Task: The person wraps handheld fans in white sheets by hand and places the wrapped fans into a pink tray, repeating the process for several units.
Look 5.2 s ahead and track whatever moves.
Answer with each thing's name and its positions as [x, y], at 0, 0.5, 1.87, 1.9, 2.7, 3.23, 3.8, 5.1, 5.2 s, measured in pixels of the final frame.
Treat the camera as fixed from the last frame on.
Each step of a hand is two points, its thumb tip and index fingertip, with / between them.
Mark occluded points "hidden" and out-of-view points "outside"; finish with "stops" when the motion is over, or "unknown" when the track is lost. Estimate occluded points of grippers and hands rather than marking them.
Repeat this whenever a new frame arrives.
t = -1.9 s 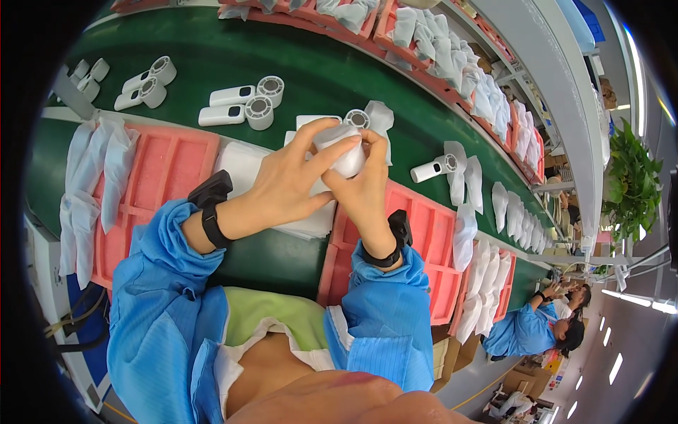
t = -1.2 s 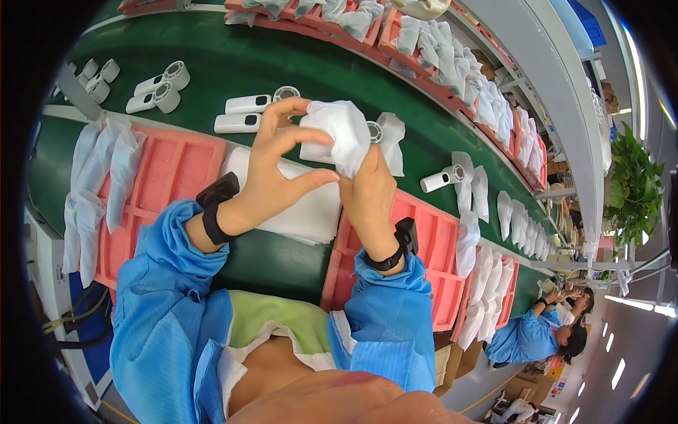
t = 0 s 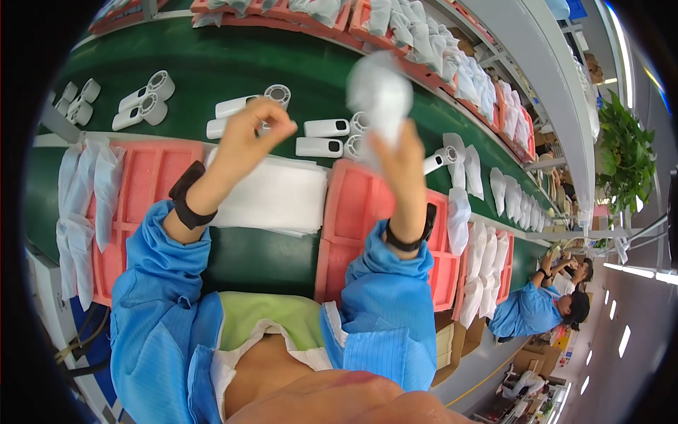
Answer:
white handheld fan: [379, 104] [407, 147] stops
white handheld fan: [440, 160] [442, 159] [218, 149] [218, 148] [223, 140] [244, 135] [253, 119] [313, 108] [313, 108]
white handheld fan: [335, 127] [335, 127] [335, 127] [335, 127] [335, 127] [335, 127] [335, 127] [391, 142] [400, 135]
white wrapping sheet: [379, 104] [407, 147] stops
white wrapping sheet: hidden [267, 180] [194, 144] [195, 143] [230, 129] [247, 131] [257, 119] [313, 108] [313, 108]
left hand: [289, 128]/[285, 123] [310, 205]/[304, 190] [238, 126]/[239, 130] [236, 123]/[240, 127] [252, 132]/[249, 90] [272, 158]/[276, 127] [266, 145]/[253, 122] [295, 199]/[292, 193] [289, 191]/[286, 185]
right hand: [371, 138]/[386, 128] [444, 139]/[449, 129] [262, 166]/[264, 117] [262, 165]/[265, 114] [265, 160]/[268, 108] [266, 155]/[300, 107] [283, 151]/[289, 121] [405, 150]/[413, 133] [406, 142]/[417, 127]

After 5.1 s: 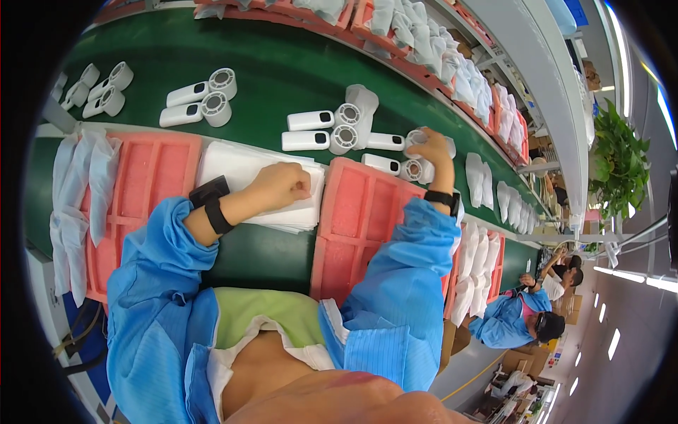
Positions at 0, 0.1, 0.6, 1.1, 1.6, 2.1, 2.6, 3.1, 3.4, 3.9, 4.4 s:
white handheld fan: [395, 141] [405, 135] [285, 143] [290, 130] [222, 119] [267, 121] [277, 98] [210, 116] [217, 115] [320, 96] [318, 97]
white handheld fan: [392, 166] [392, 166] [392, 166] [392, 166] [392, 166] [392, 166] [392, 166] [392, 166] [392, 166] [392, 166] [432, 180]
white wrapping sheet: [254, 178] [253, 184] [213, 153] [239, 117] [205, 110] [246, 119] [238, 97] [183, 119] [208, 116] [320, 96] [318, 97]
left hand: [304, 195]/[300, 189] [298, 187]/[296, 181] [279, 130]/[275, 130] [299, 168]/[307, 153] [287, 153]/[294, 109] [290, 148]/[277, 132] [265, 123]/[254, 113] [278, 140]/[263, 125] [270, 134]/[258, 124] [320, 194]/[319, 179] [310, 201]/[304, 191]
right hand: [409, 150]/[418, 133] [413, 142]/[423, 128] [291, 159]/[312, 114] [302, 138]/[318, 99] [282, 155]/[315, 113] [293, 148]/[306, 118] [296, 132]/[313, 109] [289, 149]/[309, 121] [287, 154]/[303, 128] [318, 119]/[331, 111] [442, 186]/[444, 178]

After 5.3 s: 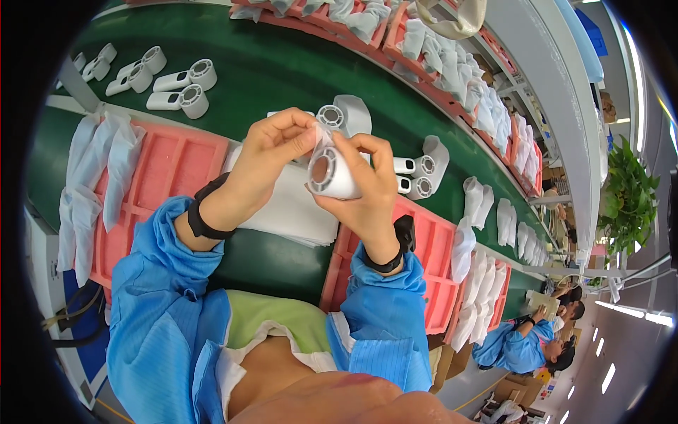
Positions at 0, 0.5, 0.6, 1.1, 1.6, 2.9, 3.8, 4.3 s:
white handheld fan: [333, 170] [373, 150] [390, 145] [394, 146] [409, 132] [456, 162] stops
white handheld fan: [412, 165] [412, 165] [412, 165] [412, 165] [412, 165] [459, 151] [364, 137] [351, 122]
white wrapping sheet: [320, 143] [344, 144] [359, 140] [350, 144] [382, 129] [456, 162] stops
white wrapping sheet: hidden hidden hidden hidden hidden [343, 175] [367, 129] [362, 115]
left hand: [319, 133]/[320, 139] [343, 186]/[359, 172] [346, 183]/[364, 164] [352, 177]/[367, 132] [365, 152]/[364, 138] [347, 163]/[340, 157] [345, 172]/[354, 163] [341, 163]/[359, 122]
right hand: [322, 182]/[338, 136] [348, 156]/[374, 121] [355, 149]/[387, 120] [341, 176]/[369, 134] [361, 161]/[381, 132] [462, 156]/[479, 142] [344, 153]/[367, 108] [340, 161]/[379, 118]

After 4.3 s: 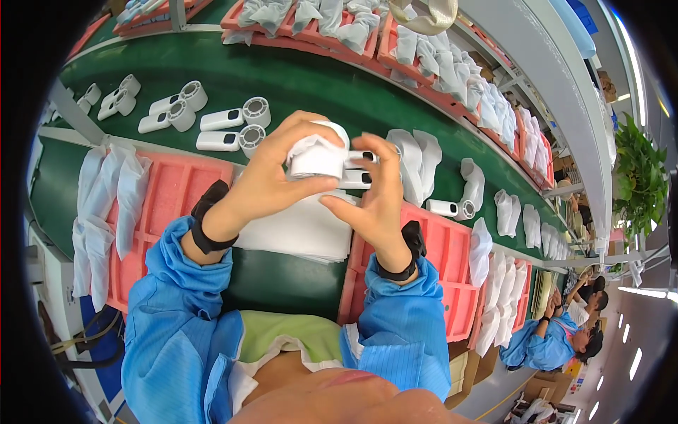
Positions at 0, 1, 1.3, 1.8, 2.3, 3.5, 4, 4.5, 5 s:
white handheld fan: [318, 152] [340, 122] [412, 154] stops
white handheld fan: [450, 209] [450, 209] [450, 209] [475, 211] [479, 192] [364, 165] [372, 150] [386, 149] [445, 155]
white wrapping sheet: [318, 146] [341, 122] [412, 154] stops
white wrapping sheet: hidden hidden [304, 211] [299, 210] [299, 224] [351, 157] [365, 148] [373, 146] [445, 155]
left hand: [330, 186]/[341, 146] [342, 171]/[338, 161] [355, 233]/[347, 223] [353, 233]/[348, 223] [338, 211]/[332, 205] [345, 191]/[360, 162] [338, 184]/[335, 141] [330, 132]/[323, 122] [362, 233]/[359, 220]
right hand: [330, 185]/[363, 138] [324, 145]/[342, 138] [427, 152]/[429, 140] [482, 219]/[483, 207] [486, 190]/[496, 180] [333, 171]/[376, 134] [345, 185]/[365, 151] [355, 178]/[372, 156] [420, 153]/[428, 150]

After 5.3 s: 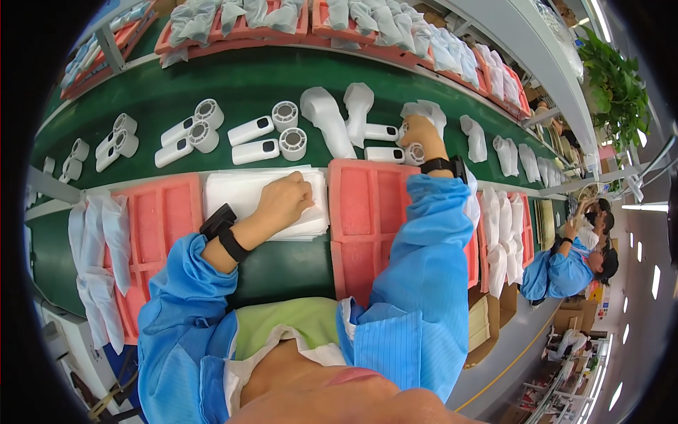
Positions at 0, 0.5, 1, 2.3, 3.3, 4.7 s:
white handheld fan: [388, 132] [213, 162] [202, 172] [309, 112] [416, 122] [416, 122]
white handheld fan: [394, 155] [394, 155] [394, 155] [394, 155] [419, 151] [277, 155]
white wrapping sheet: [254, 199] [263, 194] [241, 150] [293, 120] [416, 122] [416, 122]
white wrapping sheet: hidden hidden hidden hidden [254, 202] [253, 138]
left hand: [310, 205]/[303, 199] [277, 167]/[270, 167] [242, 153]/[239, 149] [280, 158]/[268, 145] [309, 201]/[302, 197] [261, 150]/[256, 148]
right hand: [398, 136]/[401, 121] [345, 144]/[355, 103] [269, 178]/[257, 129] [296, 153]/[313, 123] [436, 162]/[439, 146] [262, 171]/[271, 133]

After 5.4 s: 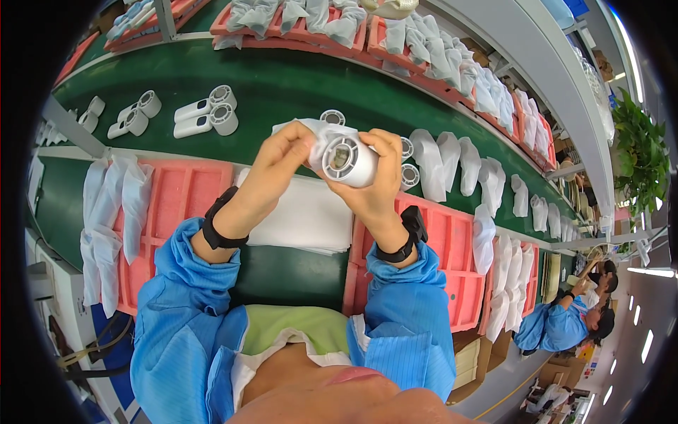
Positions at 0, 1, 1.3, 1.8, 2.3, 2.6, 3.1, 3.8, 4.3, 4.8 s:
white handheld fan: [343, 158] [347, 160] [359, 149] [381, 132] [402, 122] [393, 129] stops
white handheld fan: [404, 147] [404, 147] [404, 147] [404, 147] [404, 147] [404, 147] [436, 163] [362, 151] [319, 174] [324, 160]
white wrapping sheet: [318, 138] [354, 156] [359, 149] [386, 131] [403, 119] [393, 129] stops
white wrapping sheet: hidden hidden hidden hidden [317, 211] [317, 211] [296, 196] [318, 187] [308, 151] [312, 144]
left hand: [312, 139]/[313, 146] [337, 177]/[341, 148] [325, 174]/[320, 144] [327, 156]/[318, 150] [348, 181]/[344, 173] [353, 221]/[350, 210] [347, 215]/[343, 211] [332, 162]/[327, 162] [306, 140]/[308, 134] [328, 205]/[349, 197]
right hand: [320, 170]/[360, 135] [326, 181]/[349, 138] [325, 186]/[332, 146] [338, 166]/[348, 142] [378, 120]/[386, 128] [395, 128]/[403, 129] [432, 171]/[429, 152] [349, 164]/[368, 142] [322, 196]/[321, 149] [336, 179]/[339, 136]

